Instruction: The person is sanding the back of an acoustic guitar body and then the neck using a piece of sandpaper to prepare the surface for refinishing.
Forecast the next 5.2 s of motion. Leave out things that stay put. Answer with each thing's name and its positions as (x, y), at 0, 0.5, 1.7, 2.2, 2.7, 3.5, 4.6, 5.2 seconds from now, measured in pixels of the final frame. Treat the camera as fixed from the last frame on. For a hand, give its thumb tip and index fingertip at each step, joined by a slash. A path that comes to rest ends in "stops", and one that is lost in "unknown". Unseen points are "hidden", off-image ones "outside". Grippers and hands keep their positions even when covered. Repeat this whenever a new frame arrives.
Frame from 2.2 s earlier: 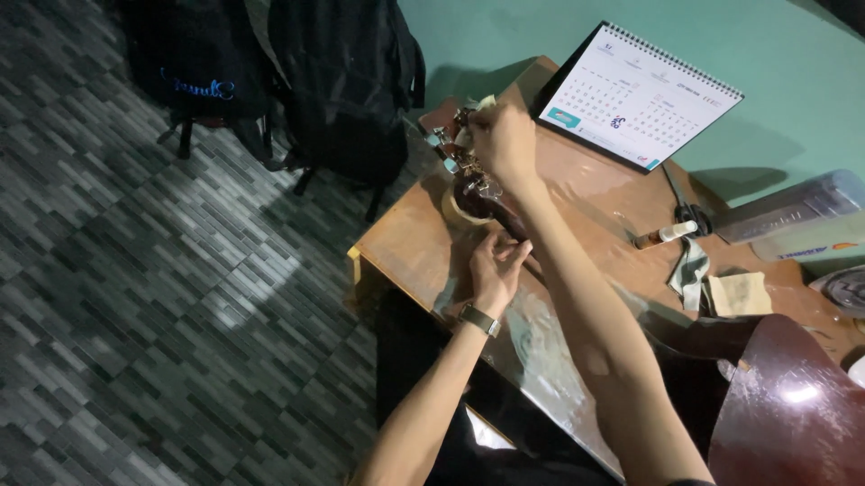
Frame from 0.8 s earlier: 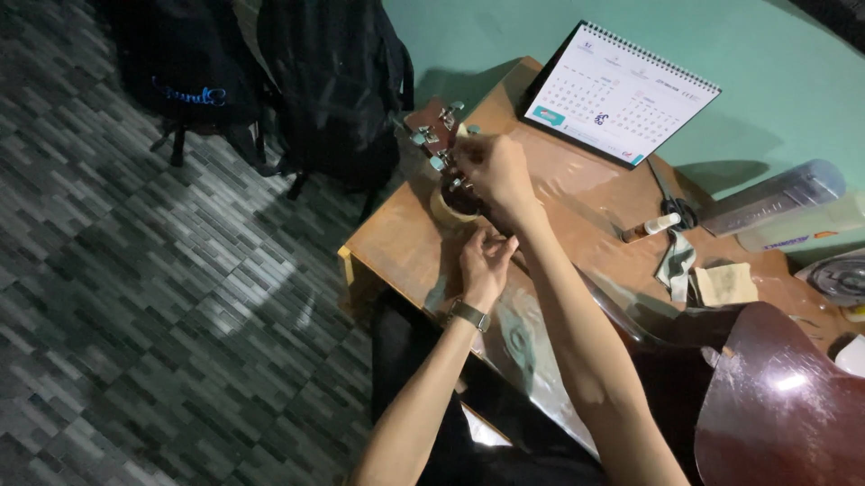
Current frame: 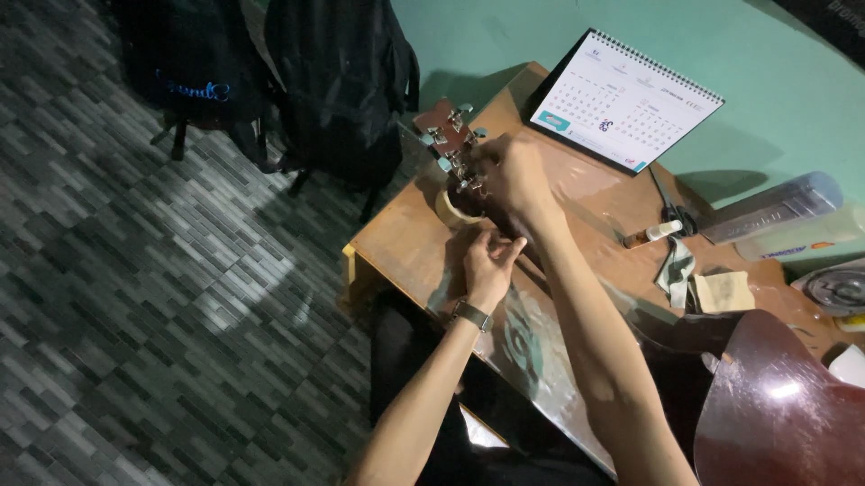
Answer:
small folded piece of beige sandpaper: (460, 148) (455, 156) (472, 191) (492, 167) (485, 184) (540, 235) (713, 338) (730, 379)
left hand: (523, 240)/(507, 238) (523, 241)/(507, 240) (514, 249)/(509, 235) (510, 244)/(507, 235) (501, 250)/(501, 228) (513, 232)/(506, 225) (640, 356)/(656, 332) (620, 368)/(654, 337)
right hand: (480, 165)/(473, 158) (471, 188)/(454, 175) (471, 207)/(473, 193) (499, 174)/(496, 172) (486, 206)/(485, 200) (534, 250)/(541, 235) (718, 351)/(710, 341) (736, 394)/(723, 388)

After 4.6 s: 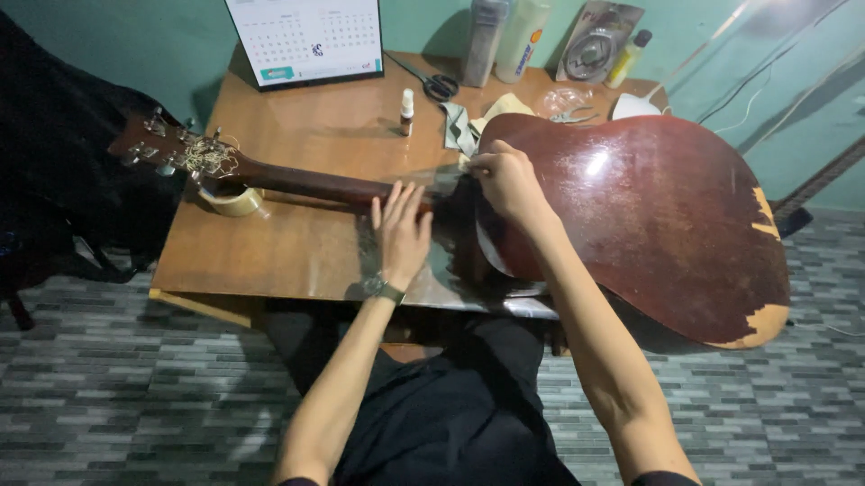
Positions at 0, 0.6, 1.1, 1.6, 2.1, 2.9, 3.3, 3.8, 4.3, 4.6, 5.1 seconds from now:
small folded piece of beige sandpaper: (466, 163) (471, 185) (458, 166) (472, 177) (451, 165) (511, 205) (510, 203) (453, 162) (461, 173) stops
left hand: (429, 213)/(423, 188) (437, 232)/(439, 192) (436, 235)/(436, 202) (433, 233)/(436, 193) (434, 236)/(433, 208) (476, 172)/(468, 174) (465, 157)/(467, 176) (467, 185)/(461, 171) stops
right hand: (476, 171)/(467, 167) (481, 193)/(472, 195) (469, 172)/(461, 174) (479, 188)/(472, 184) (463, 168)/(454, 166) (523, 212)/(516, 209) (521, 212)/(515, 208) (464, 168)/(456, 164) (470, 173)/(462, 175) (472, 172)/(467, 175) (478, 175)/(476, 181)

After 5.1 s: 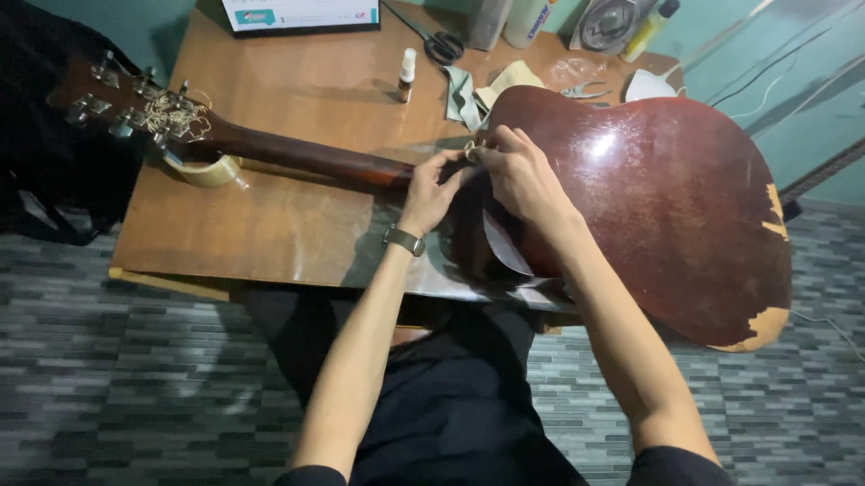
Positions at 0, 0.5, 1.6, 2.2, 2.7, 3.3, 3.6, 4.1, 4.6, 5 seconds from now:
small folded piece of beige sandpaper: (472, 151) (483, 170) (496, 182) (509, 193) (502, 188) (486, 168) (478, 161) (505, 175) (508, 180) (498, 182)
left hand: (471, 169)/(473, 154) (472, 169)/(472, 154) (471, 170)/(471, 154) (469, 168)/(470, 155) (464, 135)/(476, 156) (468, 171)/(471, 149) stops
right hand: (487, 159)/(485, 165) (502, 177)/(488, 179) (527, 203)/(507, 196) (538, 208)/(511, 198) (529, 199)/(503, 191) (516, 175)/(487, 170) (511, 177)/(483, 168) (530, 187)/(510, 185) (536, 200)/(514, 190) (530, 200)/(502, 191)

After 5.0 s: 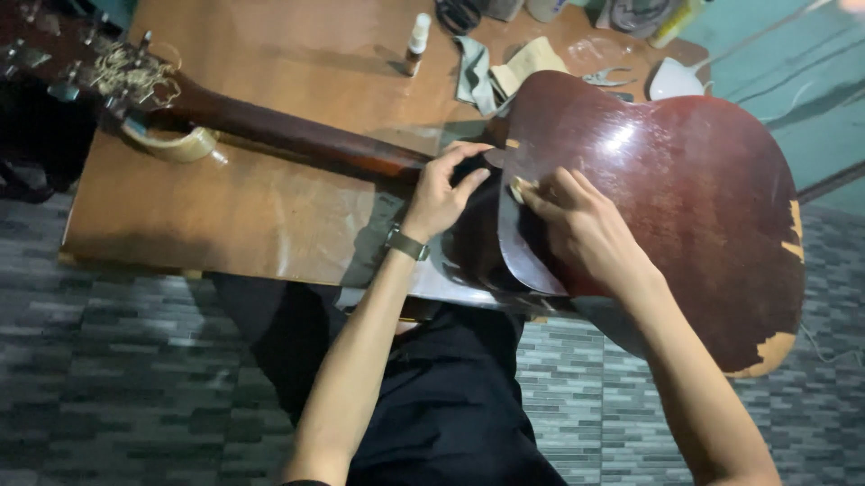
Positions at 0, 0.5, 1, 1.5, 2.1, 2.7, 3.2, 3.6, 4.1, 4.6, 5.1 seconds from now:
small folded piece of beige sandpaper: (520, 190) (510, 174) (538, 168) (478, 158) (475, 173) (484, 142) (553, 172) (512, 174) (504, 270) (572, 302) (606, 261)
right hand: (555, 213)/(524, 201) (545, 193)/(515, 186) (554, 186)/(543, 180) (500, 161)/(498, 167) (497, 167)/(484, 171) (502, 151)/(492, 145) (564, 185)/(559, 185) (533, 182)/(520, 187) (529, 275)/(505, 272) (583, 303)/(571, 295) (621, 270)/(609, 259)

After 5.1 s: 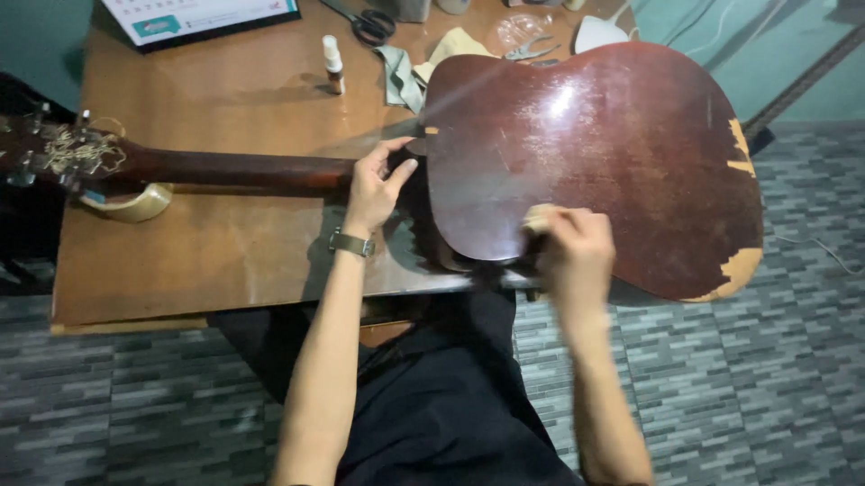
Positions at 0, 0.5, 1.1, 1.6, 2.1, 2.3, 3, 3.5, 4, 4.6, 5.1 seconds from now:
small folded piece of beige sandpaper: (538, 219) (647, 256) (505, 261) (656, 292) (648, 276) (622, 248) (653, 283) (766, 331) (716, 334) (617, 321) hidden
left hand: (413, 162)/(412, 138) (365, 178)/(347, 158) (307, 200)/(282, 171) (496, 270)/(487, 235) (498, 267)/(490, 233) (496, 267)/(491, 234) (493, 271)/(489, 237) (495, 273)/(493, 239) (494, 270)/(491, 237) (494, 264)/(488, 233) (491, 267)/(483, 234)
right hand: (554, 224)/(539, 216) (658, 279)/(653, 253) (521, 272)/(510, 250) (666, 306)/(667, 283) (612, 285)/(661, 261) (573, 266)/(640, 238) (634, 294)/(663, 272) (779, 320)/(776, 300) (779, 325)/(746, 283) (655, 310)/(694, 304) (509, 285)/(581, 264)

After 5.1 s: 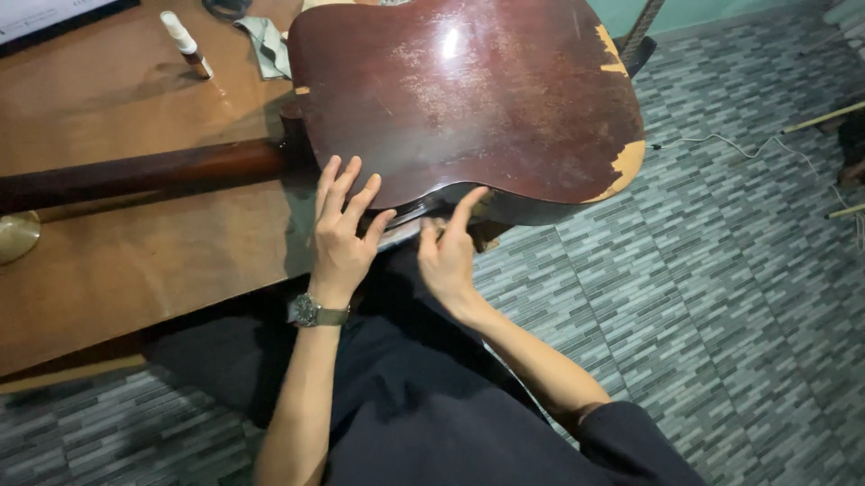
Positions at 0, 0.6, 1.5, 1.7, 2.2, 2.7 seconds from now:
left hand: (396, 209)/(378, 178) (393, 208)/(375, 178) (391, 212)/(378, 181) (384, 211)/(378, 183) (368, 216)/(367, 187) (341, 224)/(339, 176)
right hand: (426, 225)/(486, 187) (491, 187)/(494, 180) (472, 189)/(495, 181) (463, 192)/(490, 172) (446, 204)/(482, 164) (371, 221)/(393, 186)

